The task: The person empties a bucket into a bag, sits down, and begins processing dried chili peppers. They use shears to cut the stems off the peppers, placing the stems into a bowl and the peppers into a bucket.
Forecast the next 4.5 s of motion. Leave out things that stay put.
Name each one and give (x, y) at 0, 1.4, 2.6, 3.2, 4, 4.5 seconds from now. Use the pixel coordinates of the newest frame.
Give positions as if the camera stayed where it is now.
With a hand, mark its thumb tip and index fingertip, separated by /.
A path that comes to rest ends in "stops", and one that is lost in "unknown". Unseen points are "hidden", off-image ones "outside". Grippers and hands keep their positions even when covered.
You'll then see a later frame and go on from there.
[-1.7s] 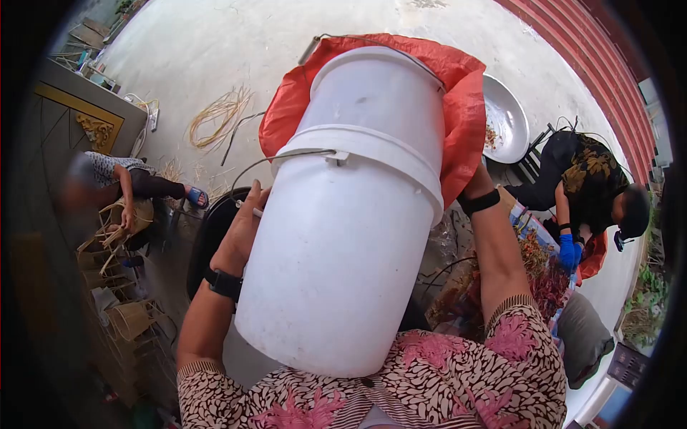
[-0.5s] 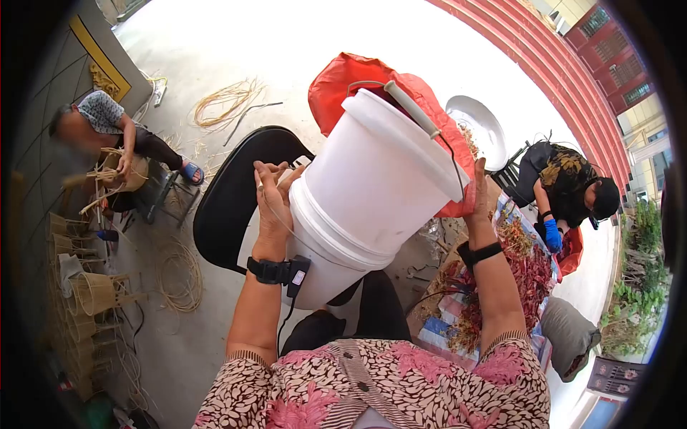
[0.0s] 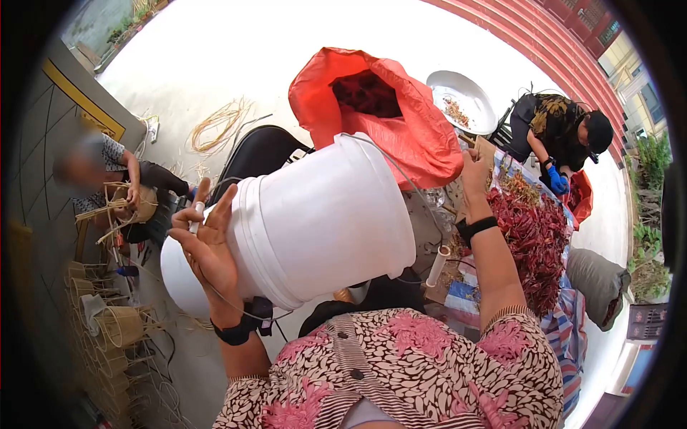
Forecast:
white plastic bucket: (301, 227) (290, 322) (376, 333) (390, 314) stops
small blue-handled shears: hidden (378, 335) (390, 374) (396, 372) (443, 409) (498, 401)
left hand: (166, 234)/(199, 214) (147, 359)/(173, 341) (326, 329)/(329, 319) (333, 370)/(334, 362) (345, 350)/(341, 349) (403, 348)/(403, 344)
right hand: (461, 151)/(464, 151) (356, 324)/(355, 334) (388, 363)/(400, 353) (398, 361)/(395, 360) (448, 401)/(443, 401) (497, 399)/(497, 399)

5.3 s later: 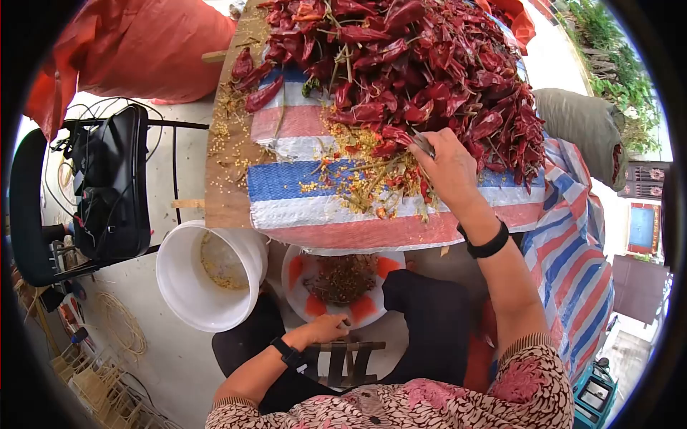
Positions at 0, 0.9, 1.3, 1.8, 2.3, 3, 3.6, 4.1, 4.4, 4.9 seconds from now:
small blue-handled shears: (423, 144) (330, 294) (338, 333) (446, 188) (444, 144) (349, 311) (352, 305) (359, 300) (359, 302) (366, 301)
dried red chili pepper: (397, 136) (314, 284) (320, 320) (306, 315) (322, 305) (306, 317) (318, 310) (329, 309) (331, 316) (325, 319)
dried red chili pepper: hidden hidden hidden hidden hidden (330, 325) (326, 311) (339, 308) (343, 314) (337, 319)
left hand: (348, 332)/(349, 323) (326, 306)/(328, 285) (319, 321)/(330, 309) (315, 315)/(319, 299) (333, 313)/(338, 304) (322, 325)/(328, 306) (329, 313)/(333, 309) (340, 314)/(345, 305) (342, 319)/(348, 315) (335, 330)/(343, 316)
right hand: (415, 151)/(423, 139) (318, 304)/(321, 294) (326, 337)/(327, 331) (440, 195)/(444, 183) (435, 142)/(439, 133) (338, 317)/(334, 308) (337, 309)/(337, 304) (344, 306)/(345, 300) (348, 305)/(346, 302) (352, 307)/(358, 296)

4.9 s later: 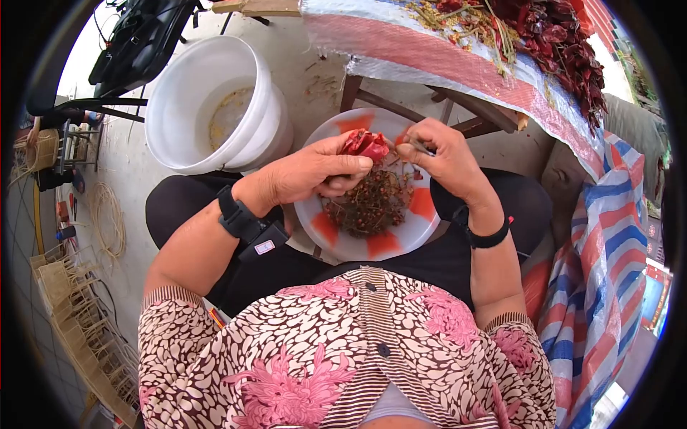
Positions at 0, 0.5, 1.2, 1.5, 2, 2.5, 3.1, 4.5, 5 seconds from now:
small blue-handled shears: (421, 145) (403, 153) (402, 154) (407, 143) (410, 142) (389, 162) (394, 155) (383, 158) (379, 152)
dried red chili pepper: (372, 148) (363, 173) (368, 162) (369, 161) (369, 170) (361, 174) (362, 192) (366, 153) (364, 153)
left hand: (366, 161)/(382, 155) (371, 137)/(387, 161) (370, 140)/(377, 144) (371, 145)/(371, 146) (367, 140)/(378, 145) (366, 145)/(368, 153) (374, 179)/(369, 183) (367, 158)/(363, 156) (357, 163)/(355, 159)
right hand: (398, 149)/(409, 139) (378, 157)/(387, 144) (382, 156)/(388, 148) (381, 149)/(385, 149) (383, 150)/(385, 149) (383, 161)/(380, 146) (385, 179)/(387, 178) (376, 166)/(378, 146) (367, 158)/(381, 155)

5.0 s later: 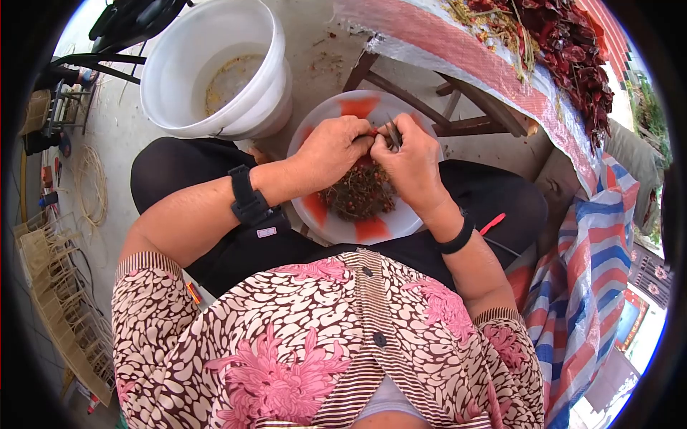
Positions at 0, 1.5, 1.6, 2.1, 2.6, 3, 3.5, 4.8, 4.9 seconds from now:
white plastic bucket: (215, 71) (220, 64) (231, 57) (243, 46) (240, 42) (237, 38) (246, 37) (253, 46) (252, 45)
small blue-handled shears: (393, 134) (407, 153) (404, 154) (415, 146) (427, 137) (551, 62) hidden (589, 105) (586, 98)
dried red chili pepper: (368, 134) (266, 42) stops
left hand: (369, 142)/(367, 138) (288, 80)/(279, 74) (293, 85)/(287, 78) (297, 73)/(284, 61) (300, 73)/(286, 54) (308, 66)/(292, 46) (309, 63)/(302, 40) (310, 55)/(301, 31) (311, 56)/(301, 33)
right hand: (380, 138)/(395, 137) (399, 165)/(413, 154) (400, 169)/(414, 157) (407, 172)/(419, 157) (418, 144)/(420, 136) (549, 65)/(556, 61) (537, 16)/(549, 21) (607, 86)/(597, 74) (605, 80)/(596, 69)

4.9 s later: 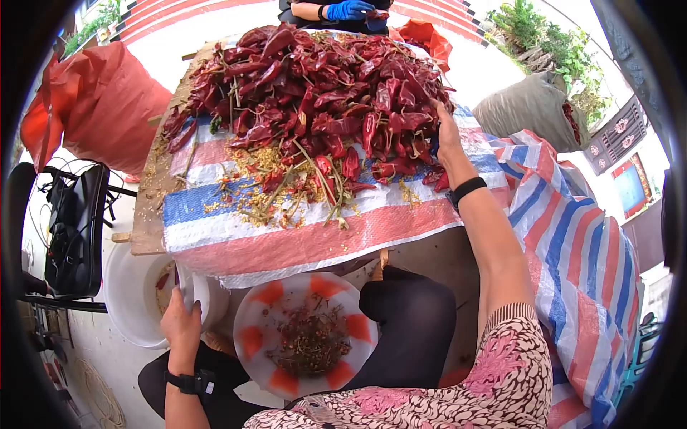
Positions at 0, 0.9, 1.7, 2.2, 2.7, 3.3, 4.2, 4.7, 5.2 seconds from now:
small blue-handled shears: (435, 142) hidden (310, 338) (287, 358) (278, 347) (295, 368) (394, 267) (444, 202) (264, 362)
dried red chili pepper: hidden hidden (282, 341) (254, 354) (255, 352) (266, 368) (255, 352) (246, 338) (232, 350)
dried red chili pepper: hidden hidden hidden hidden hidden hidden hidden (423, 206) (242, 343)
left hand: (195, 306)/(179, 291) (189, 297)/(170, 274) (276, 353)/(261, 330) (258, 363)/(267, 348) (255, 361)/(266, 353) (264, 377)/(273, 369) (270, 364)/(271, 354) (263, 348)/(268, 335) (250, 359)/(261, 340)
right hand: (440, 103)/(427, 99) (462, 139)/(471, 142) (300, 350)/(307, 332) (265, 361)/(266, 348) (256, 345)/(261, 343) (280, 346)/(273, 352) (452, 170)/(459, 174) (416, 207)/(427, 189) (255, 359)/(255, 345)

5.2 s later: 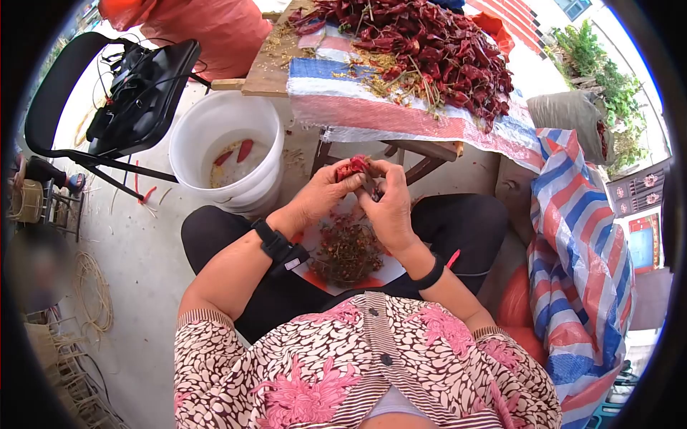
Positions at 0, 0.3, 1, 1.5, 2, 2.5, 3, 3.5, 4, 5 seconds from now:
small blue-handled shears: (372, 187) (396, 172) (396, 175) (399, 179) (400, 194) (396, 197) (389, 201) (389, 208) (385, 198) (387, 200)
dried red chili pepper: (342, 173) (342, 177) (344, 187) (342, 191) (335, 191) (338, 188) (334, 183) (339, 187) (339, 184) (342, 194)
dried red chili pepper: (359, 165) (359, 174) (361, 183) (359, 187) (357, 185) (361, 189) (361, 187) (367, 196) (364, 186) (364, 197)
left hand: (365, 177)/(372, 169) (360, 183)/(370, 176) (370, 192)/(371, 190) (368, 198)/(368, 204) (364, 195)/(365, 191) (362, 193)/(361, 185) (360, 189)/(355, 188) (365, 193)/(358, 195) (368, 184)/(365, 185) (367, 197)/(370, 197)
right hand: (363, 184)/(373, 166) (371, 171)/(369, 163) (373, 176)/(372, 177) (372, 184)/(375, 183) (379, 198)/(381, 197) (387, 209)/(393, 191) (383, 211)/(389, 196) (386, 204)/(375, 213) (380, 208)/(384, 196) (384, 212)/(392, 193)

